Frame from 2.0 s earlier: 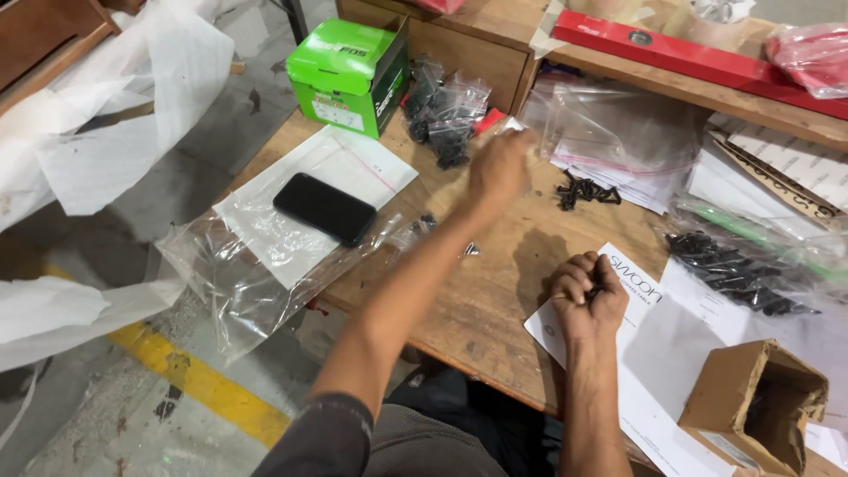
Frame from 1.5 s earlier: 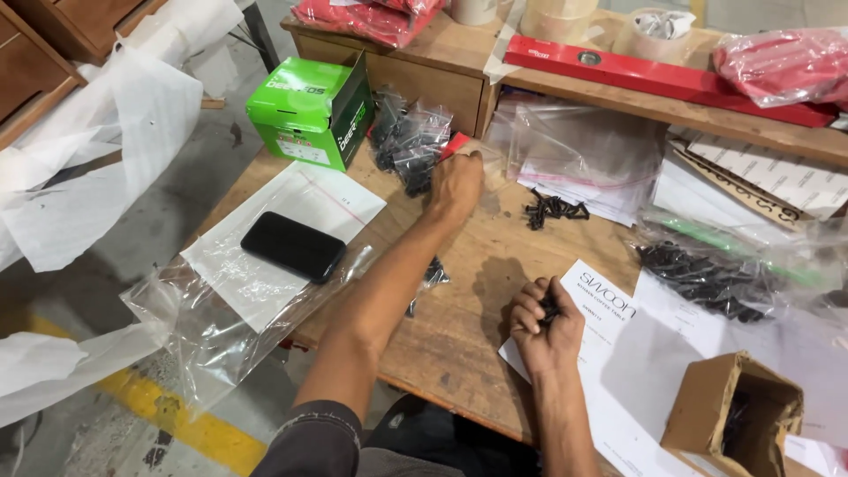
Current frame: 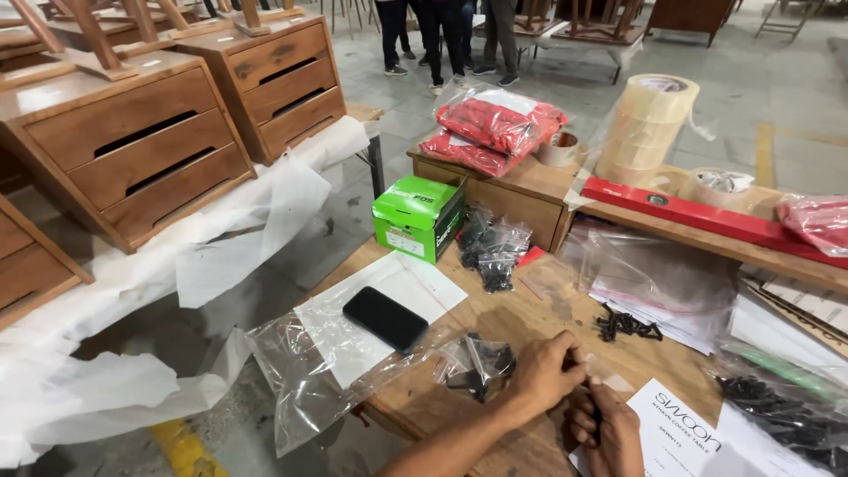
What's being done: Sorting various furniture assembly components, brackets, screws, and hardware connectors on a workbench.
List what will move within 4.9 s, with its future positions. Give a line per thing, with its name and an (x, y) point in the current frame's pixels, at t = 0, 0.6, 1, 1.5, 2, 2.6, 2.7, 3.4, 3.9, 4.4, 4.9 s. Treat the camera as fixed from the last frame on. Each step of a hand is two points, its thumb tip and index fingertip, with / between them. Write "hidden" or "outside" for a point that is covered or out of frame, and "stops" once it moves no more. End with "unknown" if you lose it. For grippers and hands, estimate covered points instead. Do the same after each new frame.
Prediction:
small clear zip bag: (596, 378) (588, 369) (588, 371) (593, 368) (590, 365) (590, 363) (589, 362) (589, 361) (611, 366) (600, 366) (581, 360)
left hand: (586, 364)/(576, 357) (585, 368)/(575, 337) (588, 373)/(569, 347) (586, 369)/(563, 346) (589, 375)/(572, 349) (586, 380)/(584, 362) (585, 381)/(586, 364) (593, 380)/(585, 367) (583, 374)/(589, 367) (580, 363)/(578, 361) (587, 367)/(580, 368)
right hand: (597, 378)/(587, 396) (610, 381)/(591, 377) (603, 380)/(597, 388) (608, 379)/(595, 374) (600, 378)/(589, 384) (600, 375)/(583, 381) (598, 375)/(584, 384) (597, 377)/(585, 378) (595, 376)/(585, 384) (599, 375)/(587, 375) (595, 376)/(582, 370)

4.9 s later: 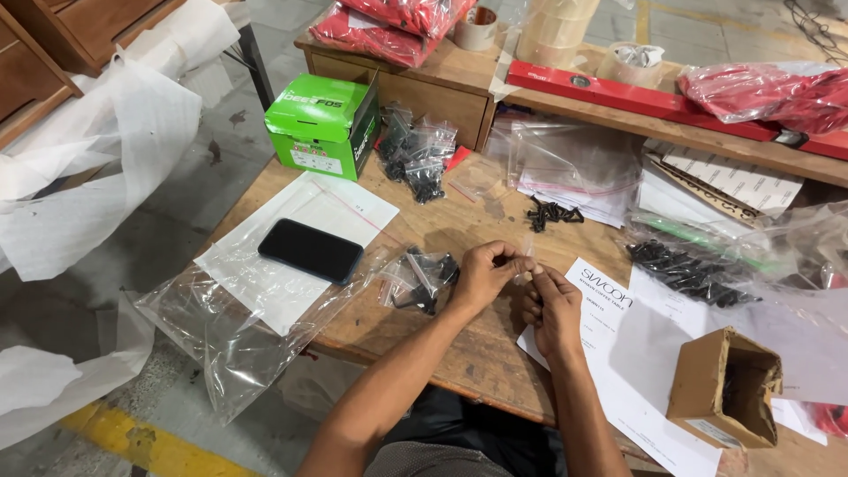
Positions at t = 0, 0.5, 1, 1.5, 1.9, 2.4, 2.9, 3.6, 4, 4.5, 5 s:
small clear zip bag: (525, 257) (527, 260) (526, 261) (529, 261) (529, 270) (530, 271) (534, 262) (527, 265) (532, 271) (535, 276) (526, 281)
left hand: (532, 263)/(524, 265) (529, 275)/(520, 266) (524, 278)/(518, 268) (530, 280)/(519, 269) (523, 282)/(520, 270) (533, 277)/(524, 272) (526, 271)/(524, 248) (528, 276)/(519, 266) (524, 269)/(518, 268) (509, 300)/(543, 265) (513, 295)/(533, 261)
right hand: (539, 270)/(526, 267) (544, 268)/(528, 269) (536, 272)/(526, 271) (541, 272)/(531, 272) (537, 275)/(529, 276) (542, 276)/(534, 279) (539, 275)/(531, 273) (537, 274)/(527, 281) (545, 276)/(539, 278) stops

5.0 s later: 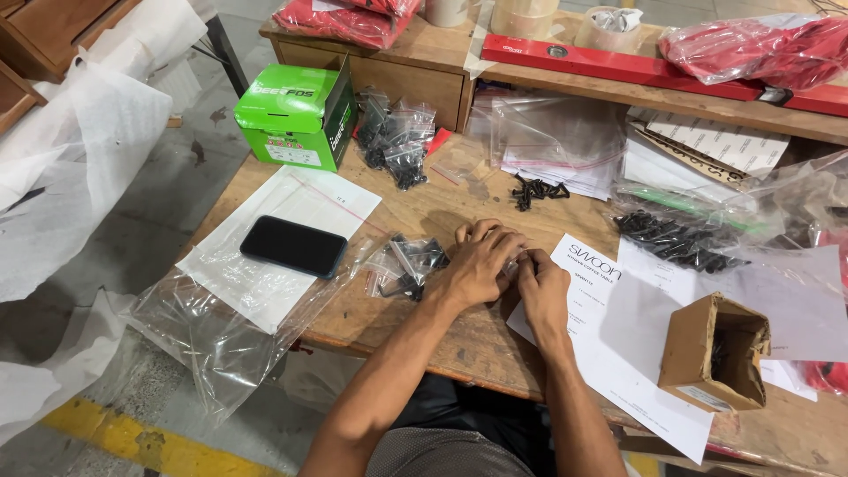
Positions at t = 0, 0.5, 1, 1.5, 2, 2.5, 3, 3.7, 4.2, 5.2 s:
small clear zip bag: (514, 260) (500, 247) (502, 254) (497, 245) (494, 244) (494, 243) (497, 245) (499, 243) (501, 248) (500, 241)
left hand: (502, 275)/(520, 239) (510, 261)/(502, 226) (498, 275)/(516, 235) (500, 260)/(503, 232) (498, 262)/(505, 239) (501, 256)/(501, 230) (499, 262)/(500, 229) (494, 249)/(496, 229) (514, 255)/(505, 236) (519, 255)/(502, 240)
right hand: (525, 257)/(521, 257) (521, 253)/(509, 247) (510, 260)/(504, 252) (498, 261)/(494, 250) (500, 263)/(493, 252) (509, 259)/(504, 248) (497, 258)/(498, 254) (496, 262)/(496, 254) (538, 243)/(524, 247) (545, 197)/(538, 187)

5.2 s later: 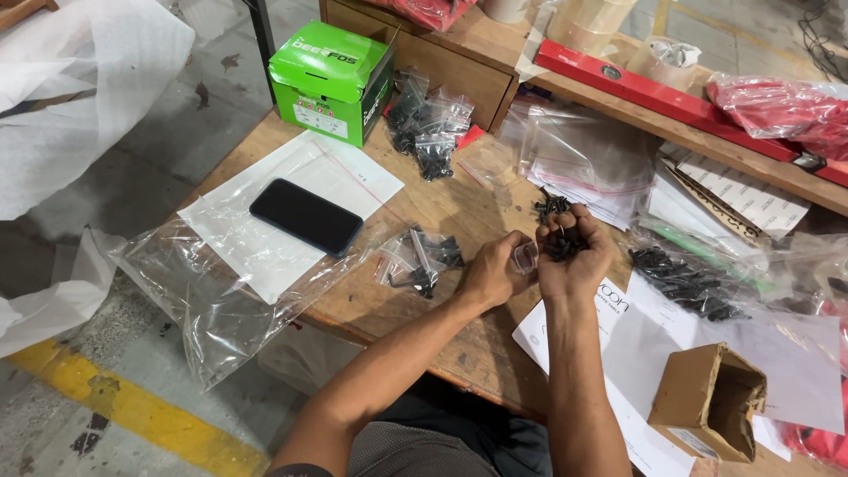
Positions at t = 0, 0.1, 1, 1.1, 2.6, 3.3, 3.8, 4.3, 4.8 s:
handful of black screws: (564, 242) (564, 243) (556, 243) (557, 242) (554, 237) (515, 249) (521, 268) (532, 266) (530, 268)
left hand: (542, 274)/(527, 256) (541, 273)/(526, 256) (532, 270)/(527, 253) (533, 270)/(528, 254) (540, 267)/(529, 255) (544, 256)/(534, 251) (549, 276)/(538, 269) (560, 289)/(544, 270) (552, 287)/(542, 267)
right hand: (583, 222)/(577, 211) (580, 223)/(575, 209) (574, 220)/(569, 207) (574, 217)/(569, 205) (583, 224)/(574, 199) (713, 415)/(702, 400) (715, 326)/(713, 324) (629, 283)/(624, 262) (566, 264)/(546, 240)

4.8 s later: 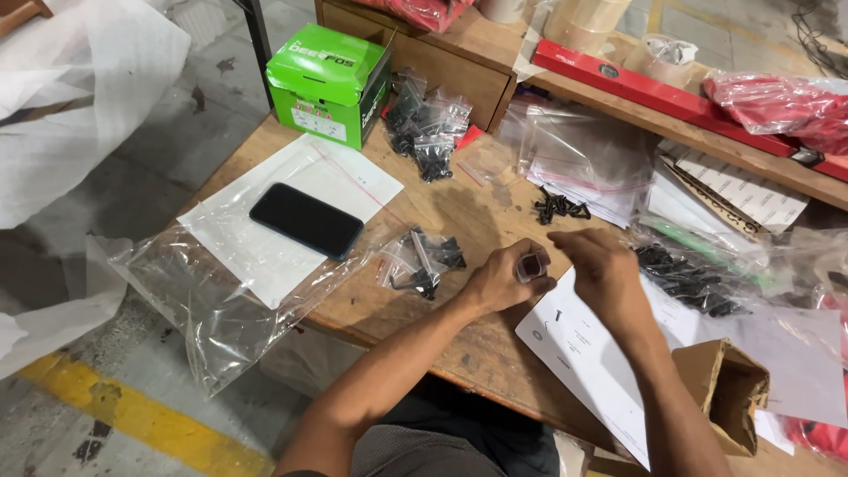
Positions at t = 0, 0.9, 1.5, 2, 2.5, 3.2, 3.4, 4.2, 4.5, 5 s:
handful of black screws: (530, 268) (523, 279) (531, 282) (528, 283) (530, 280) (537, 283) (534, 283) (536, 288) (528, 279) (533, 286)
left hand: (552, 287)/(542, 267) (532, 254)/(533, 252) (539, 266)/(539, 261) (535, 266)/(535, 265) (538, 260)/(529, 261) (536, 259)/(531, 257) (537, 260)/(531, 258) (539, 262)/(536, 259) (533, 252)/(530, 257) (543, 260)/(535, 250)
right hand: (565, 263)/(545, 239) (551, 276)/(552, 266) (551, 273)/(550, 267) (544, 272)/(543, 268) (553, 271)/(553, 266) (561, 272)/(564, 265) (558, 273)/(565, 271) (547, 273)/(547, 267) (556, 270)/(556, 265) (544, 272)/(540, 269)

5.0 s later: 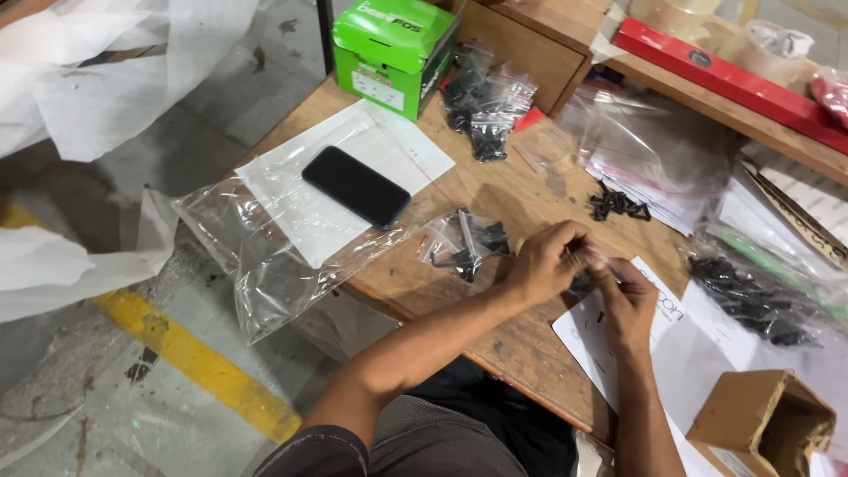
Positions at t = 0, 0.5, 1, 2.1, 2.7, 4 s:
small clear zip bag: (583, 272) (548, 213) (498, 232) stops
handful of black screws: (580, 281) (546, 216) (504, 231) stops
left hand: (598, 255)/(590, 243) (617, 353)/(630, 346) (599, 300)/(606, 289) (607, 265)/(605, 256) (615, 290)/(615, 282) (607, 298)/(611, 289)
right hand: (596, 267)/(591, 264) (539, 220)/(537, 213) (519, 228)/(524, 201) outside outside (718, 307)/(734, 260)

